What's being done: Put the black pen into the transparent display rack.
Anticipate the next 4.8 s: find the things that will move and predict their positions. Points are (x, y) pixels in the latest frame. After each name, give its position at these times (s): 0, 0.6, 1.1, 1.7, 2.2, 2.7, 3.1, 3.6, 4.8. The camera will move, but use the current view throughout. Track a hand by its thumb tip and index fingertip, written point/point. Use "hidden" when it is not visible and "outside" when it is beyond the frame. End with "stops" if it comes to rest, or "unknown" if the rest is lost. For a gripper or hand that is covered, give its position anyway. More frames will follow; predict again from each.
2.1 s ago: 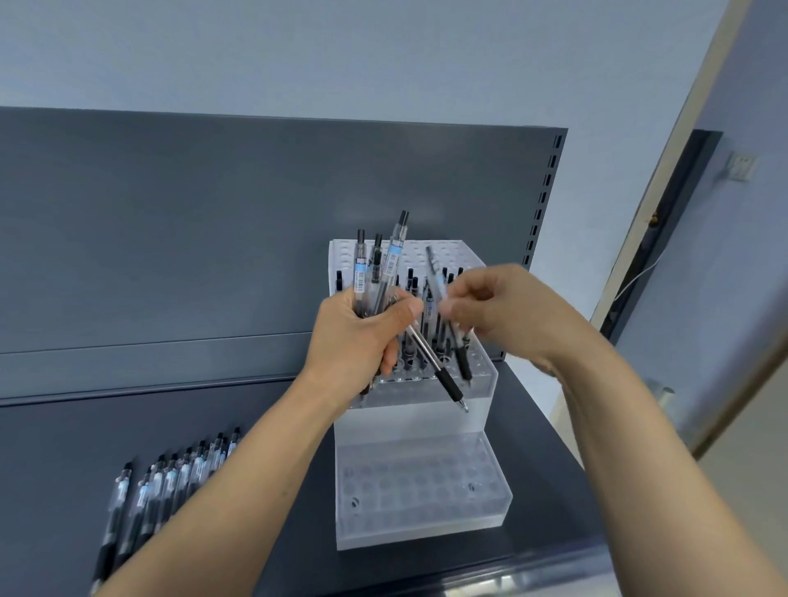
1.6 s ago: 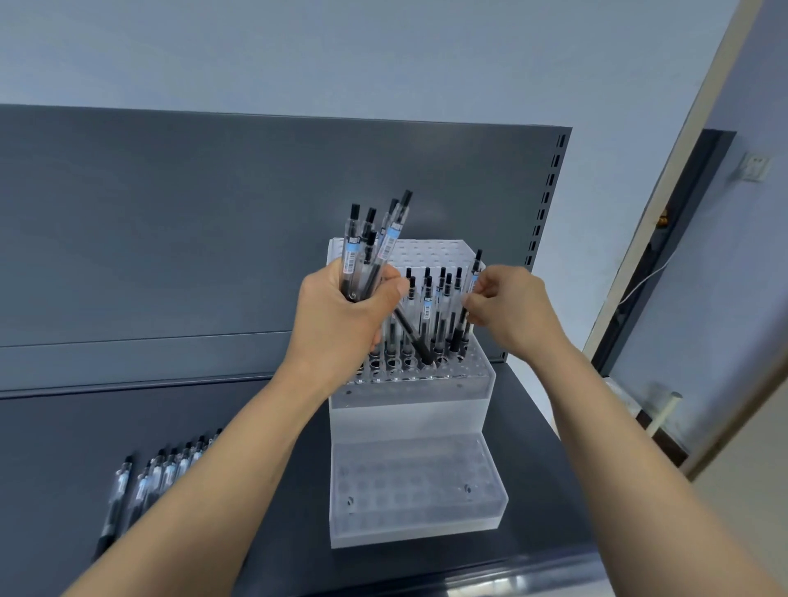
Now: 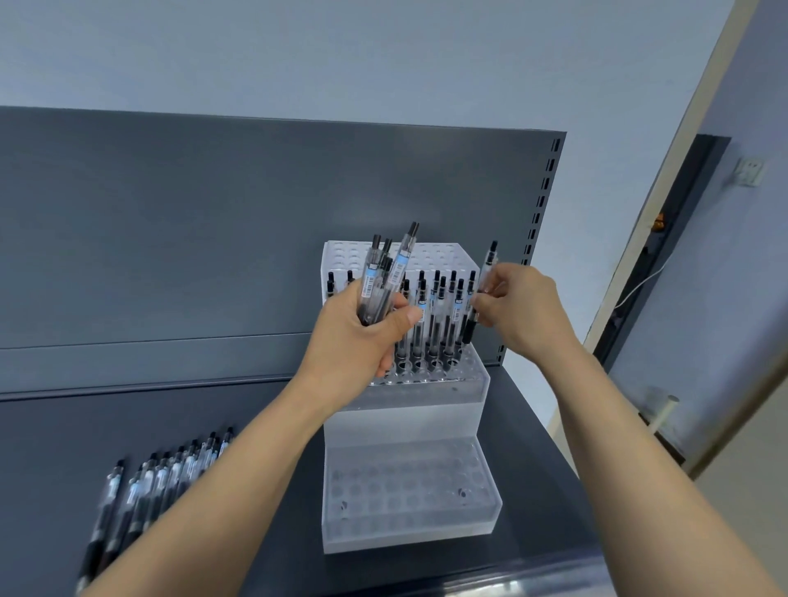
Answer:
bunch of black pens: (378, 293) (371, 307) (341, 333) (249, 339) (257, 343) (280, 349) (255, 334) (251, 346) (283, 331)
black pen with clear barrel: (480, 294) (469, 322) hidden hidden hidden hidden hidden hidden hidden
black pen with clear barrel: hidden hidden (356, 329) (346, 303) (329, 340) (330, 337) stops
black pen with clear barrel: hidden hidden hidden hidden hidden (278, 350) (339, 299) (338, 327) hidden
left hand: (414, 306)/(403, 307) (406, 314)/(401, 318) (375, 328)/(370, 346) (280, 330)/(268, 352) (285, 339)/(278, 353) (312, 351)/(322, 361) (277, 332)/(295, 341) (272, 335)/(290, 335) (309, 328)/(318, 347)
right hand: (479, 296)/(483, 299) (484, 335)/(490, 343) (361, 305)/(357, 319) (347, 273)/(358, 287) (323, 314)/(341, 327) (285, 331)/(300, 350) (356, 248)/(373, 274) (345, 291)/(367, 312) (300, 293)/(313, 306)

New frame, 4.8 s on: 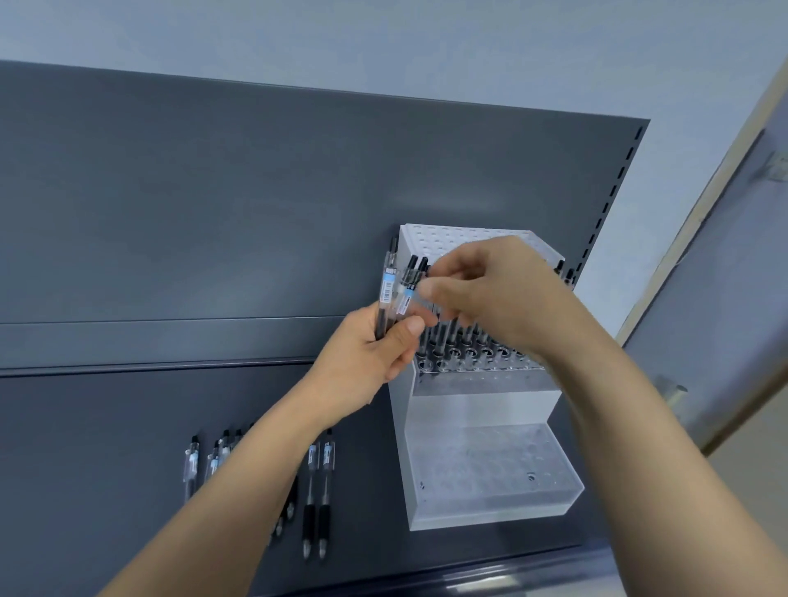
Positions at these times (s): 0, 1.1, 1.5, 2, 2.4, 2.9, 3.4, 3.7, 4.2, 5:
bunch of black pens: (393, 316) (392, 317) (398, 322) (427, 325) hidden hidden hidden hidden hidden hidden
black pen with clear barrel: (409, 311) (471, 306) (463, 319) (463, 321) (464, 323) (464, 323) hidden hidden hidden hidden
black pen with clear barrel: hidden hidden hidden (440, 323) (521, 278) (483, 316) (484, 319) (484, 321) (484, 321) hidden
black pen with clear barrel: hidden hidden hidden hidden (402, 316) (400, 338) (434, 342) (513, 295) (510, 305) (500, 319)
left hand: (419, 314)/(429, 333) (415, 313)/(422, 329) (421, 321)/(429, 338) (459, 336)/(463, 360) (421, 326)/(434, 347) (417, 340)/(423, 366) (445, 346)/(446, 372) (458, 354)/(449, 372) (430, 355)/(428, 363) (442, 356)/(440, 364)
right hand: (421, 279)/(431, 293) (470, 283)/(491, 297) (469, 298)/(480, 305) (438, 316)/(448, 322) (537, 236)/(531, 250) (476, 299)/(493, 312) (459, 332)/(455, 327) (542, 256)/(546, 252) (514, 265)/(523, 263) (502, 294)/(515, 288)

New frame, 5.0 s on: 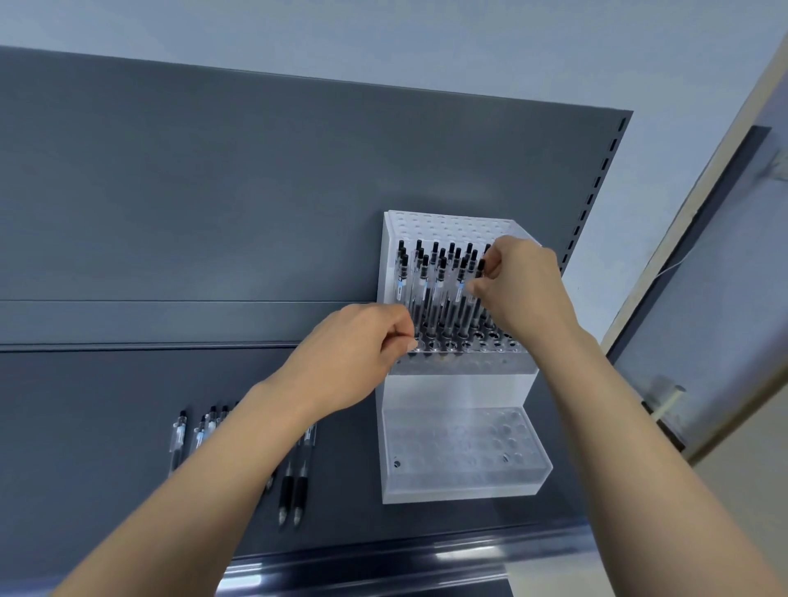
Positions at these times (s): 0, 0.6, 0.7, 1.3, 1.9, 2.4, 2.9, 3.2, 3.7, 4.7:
bunch of black pens: (193, 437) (193, 437) (193, 437) (193, 437) (168, 461) (177, 442) (178, 395) (204, 336) (339, 305) (433, 277)
small bunch of black pens: hidden hidden hidden (259, 447) (260, 443) (266, 430) (273, 391) (295, 342) (385, 342) hidden
black pen with clear barrel: hidden hidden hidden hidden hidden hidden (286, 411) (313, 368) (408, 362) (490, 311)
left hand: (412, 333)/(410, 341) (398, 334)/(395, 340) (367, 340)/(361, 345) (188, 453)/(162, 445) (214, 461)/(199, 462) (218, 435)/(205, 438) (226, 384)/(218, 393) (263, 332)/(247, 343) (392, 312)/(371, 331) (452, 289)/(449, 290)
right hand: (475, 277)/(488, 272) (452, 301)/(456, 315) (398, 328)/(412, 338) (251, 440)/(282, 436) (243, 446)/(278, 434) (253, 433)/(261, 440) (255, 386)/(260, 393) (280, 340)/(289, 353) (381, 338)/(391, 364) (480, 302)/(506, 314)

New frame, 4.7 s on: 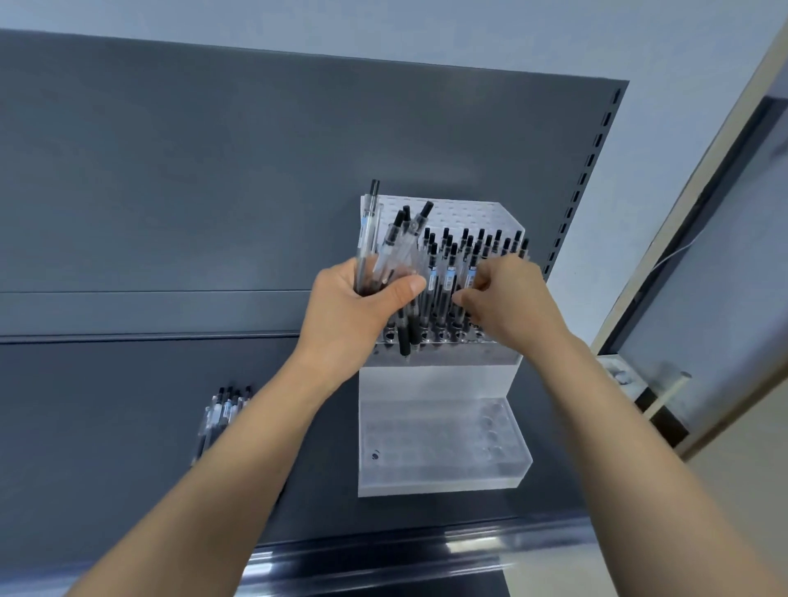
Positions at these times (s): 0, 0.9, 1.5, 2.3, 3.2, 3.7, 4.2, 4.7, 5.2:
bunch of black pens: (387, 265) (406, 259) (407, 267) (427, 261) (419, 272) (431, 276) (463, 294) (435, 271) (445, 284)
black pen with clear barrel: hidden (517, 250) (482, 293) hidden hidden hidden hidden hidden hidden
black pen with clear barrel: hidden (434, 306) (428, 318) (460, 313) (499, 293) (498, 296) hidden hidden hidden
black pen with clear barrel: hidden hidden hidden hidden hidden hidden (483, 282) (552, 253) (517, 290)
left hand: (419, 277)/(415, 278) (444, 265)/(447, 268) (441, 283)/(440, 278) (467, 268)/(468, 276) (453, 285)/(446, 301) (463, 292)/(459, 304) (495, 313)/(490, 323) (467, 271)/(455, 301) (468, 282)/(449, 308)
right hand: (458, 290)/(482, 303) (511, 253)/(513, 259) (482, 293)/(491, 305) (455, 307)/(444, 282) (501, 304)/(505, 305) (494, 303)/(504, 307) (477, 297)/(477, 302) (560, 247)/(560, 256) (518, 292)/(526, 298)

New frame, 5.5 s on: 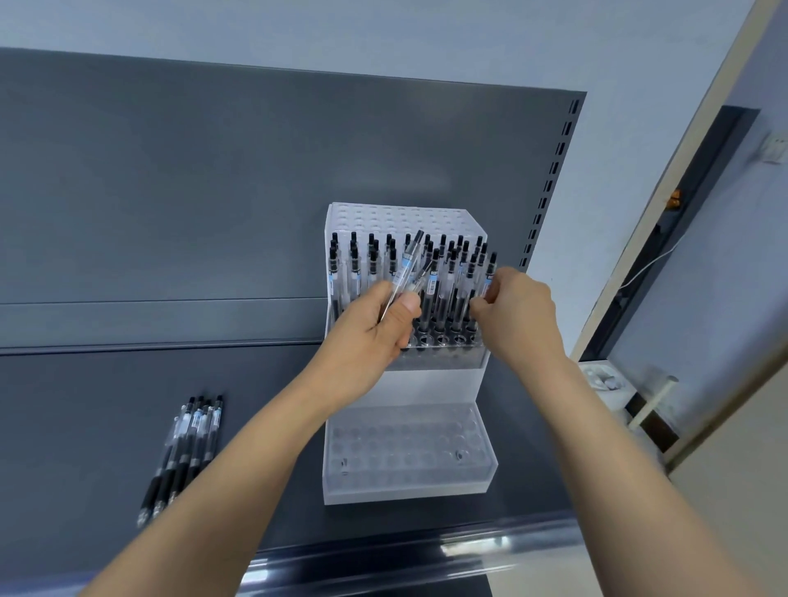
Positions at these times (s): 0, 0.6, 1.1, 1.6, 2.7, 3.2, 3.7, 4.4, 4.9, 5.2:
bunch of black pens: (400, 293) (392, 288) (364, 285) hidden hidden hidden hidden hidden hidden hidden
black pen with clear barrel: hidden hidden (382, 294) (356, 266) (332, 304) stops
black pen with clear barrel: hidden hidden hidden (263, 263) (261, 281) (266, 287) (338, 260) (346, 289) (345, 309) (351, 302)
left hand: (416, 291)/(409, 315) (411, 287)/(406, 313) (384, 283)/(380, 317) (280, 267)/(303, 287) (281, 292)/(295, 313) (285, 296)/(294, 319) (331, 339)/(330, 336) (284, 338)/(306, 341) (290, 349)/(316, 353) (311, 339)/(338, 345)
right hand: (487, 295)/(491, 301) (489, 301)/(491, 301) (370, 293)/(373, 304) (363, 225)/(370, 251) (320, 261)/(345, 279) (328, 281)/(364, 296) (363, 214)/(370, 236) (354, 251)/(365, 266) (354, 277)/(369, 300) (396, 283)/(410, 301)

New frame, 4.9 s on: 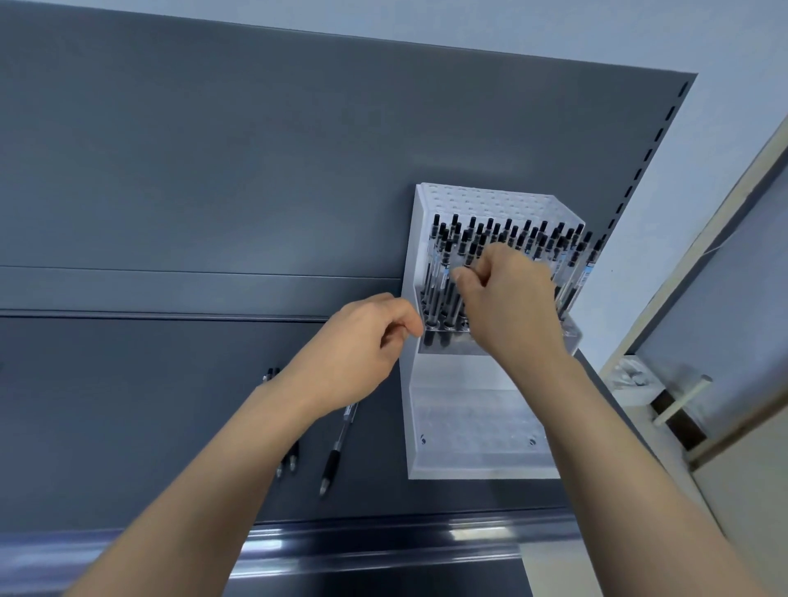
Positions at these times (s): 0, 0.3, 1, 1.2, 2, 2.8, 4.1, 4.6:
bunch of black pens: (281, 425) (281, 425) (281, 425) (281, 425) (281, 425) (274, 424) (262, 402) (310, 327)
black pen with clear barrel: (340, 441) (340, 441) hidden hidden hidden (328, 444) (298, 422) (363, 325)
left hand: (396, 329)/(423, 334) (422, 321)/(448, 328) (529, 319)/(553, 328) (532, 322)/(556, 330) (458, 345)/(479, 348) (277, 420)/(245, 417) (283, 419)/(257, 418) (321, 348)/(315, 351)
right hand: (460, 261)/(481, 285) (507, 269)/(520, 287) (586, 242)/(581, 224) (580, 251)/(589, 248) (506, 273)/(512, 286) (324, 421)/(347, 394) (295, 405)/(307, 404) (360, 293)/(382, 309)

